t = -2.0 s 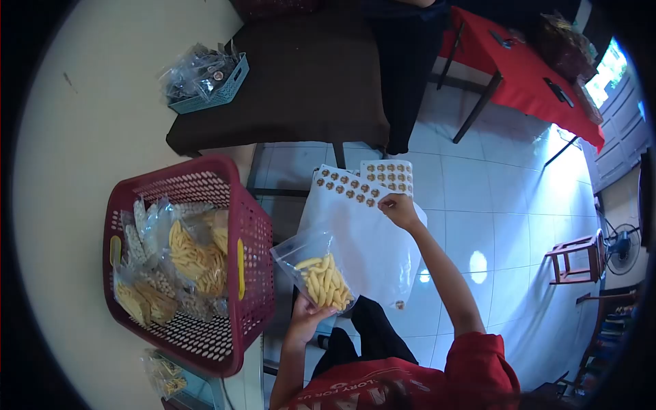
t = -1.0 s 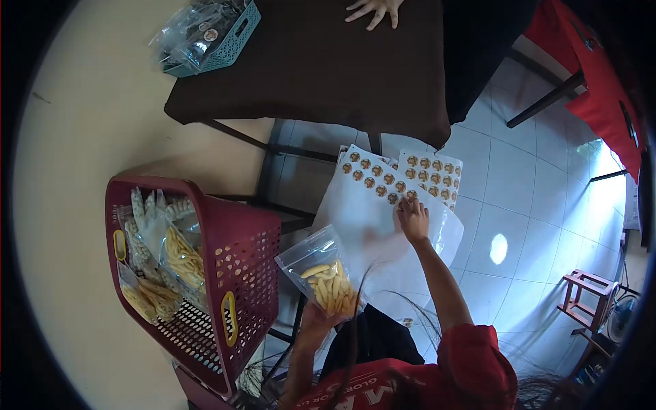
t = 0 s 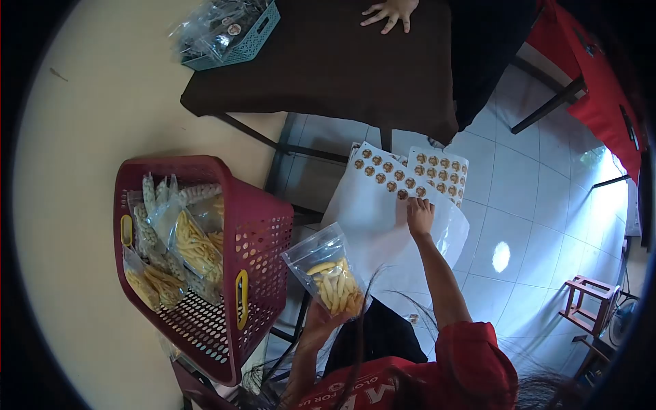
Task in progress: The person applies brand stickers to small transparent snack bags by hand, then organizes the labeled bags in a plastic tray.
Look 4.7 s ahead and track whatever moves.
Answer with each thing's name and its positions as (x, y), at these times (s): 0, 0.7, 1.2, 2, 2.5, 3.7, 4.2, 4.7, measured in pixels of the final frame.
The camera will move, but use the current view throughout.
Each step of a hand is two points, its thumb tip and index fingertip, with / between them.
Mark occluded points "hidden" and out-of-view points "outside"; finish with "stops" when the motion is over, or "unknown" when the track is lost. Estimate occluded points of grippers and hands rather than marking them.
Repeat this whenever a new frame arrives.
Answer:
clear zip bag of yellow snack sticks: (328, 275) (318, 304) (313, 331) (218, 393) (191, 403) (195, 404) outside outside
round brown brand sticker: hidden hidden (413, 260) outside outside outside hidden hidden
left hand: (350, 312)/(335, 285) (336, 338)/(323, 309) (324, 369)/(316, 342) outside/(216, 390) outside/(190, 394) outside/(202, 405) outside outside
right hand: (410, 207)/(409, 201) (409, 211)/(412, 209) (400, 251)/(407, 257) outside outside/(197, 407) outside/(197, 400) outside/(194, 402) outside/(185, 405)

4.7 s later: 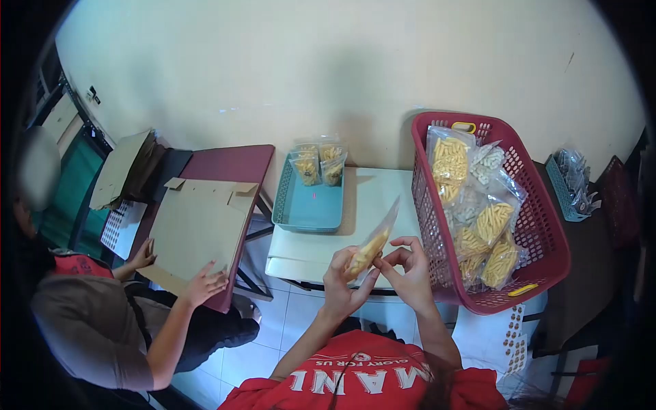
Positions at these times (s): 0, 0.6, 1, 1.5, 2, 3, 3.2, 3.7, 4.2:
clear zip bag of yellow snack sticks: (370, 249) (314, 220) (318, 216) (336, 220) (341, 228) (316, 192) (306, 197) (323, 191) (332, 178)
round brown brand sticker: hidden (320, 233) (330, 232) (342, 232) (347, 237) hidden hidden hidden hidden
left hand: (375, 271)/(354, 250) (314, 237)/(304, 224) (315, 232)/(314, 230) (334, 233)/(335, 231) (342, 242)/(338, 241) (308, 199)/(305, 193) (303, 203)/(300, 192) (290, 204)/(287, 193) (282, 209)/(278, 199)
right hand: (377, 264)/(393, 245) (321, 236)/(329, 227) (322, 225)/(326, 228) (347, 223)/(348, 228) (350, 239)/(348, 232) (320, 199)/(321, 193) (312, 205)/(312, 196) (327, 199)/(327, 189) (334, 183)/(336, 177)

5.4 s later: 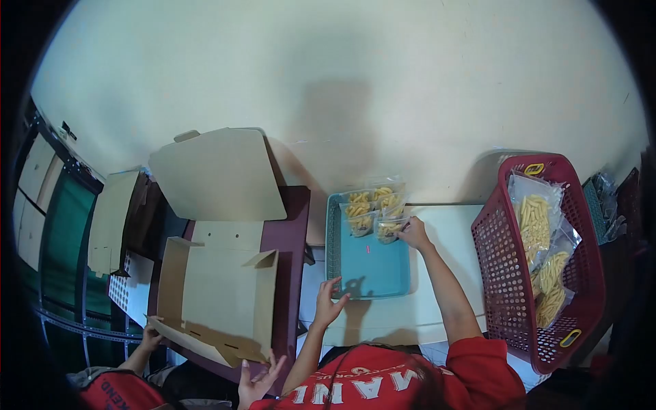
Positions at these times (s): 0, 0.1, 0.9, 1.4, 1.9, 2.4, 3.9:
left hand: (348, 296)/(340, 279) (350, 296)/(340, 278) (380, 290)/(374, 270) (459, 297)/(462, 282) (501, 296)/(501, 287) (519, 288)/(518, 279) (507, 295)/(504, 288)
right hand: (396, 235)/(404, 226) (395, 235)/(403, 225) (435, 267)/(447, 254) (529, 326)/(537, 316) (568, 289)/(576, 278) (571, 295)/(571, 287) (561, 312)/(561, 311)

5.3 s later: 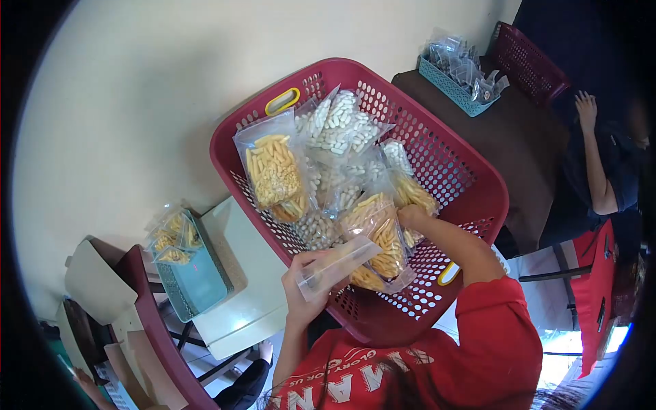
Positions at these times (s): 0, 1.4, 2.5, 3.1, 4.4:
clear zip bag of yellow snack sticks: (336, 266) (296, 324) (447, 361) (480, 296) (473, 289)
left hand: (338, 271)/(322, 258) (272, 309)/(280, 300) (441, 380)/(447, 359) (484, 313)/(475, 294) (483, 300)/(466, 287)
right hand: (400, 222)/(401, 218) (419, 302)/(424, 270) (476, 363)/(478, 356) (468, 297)/(472, 288) (475, 281)/(478, 278)

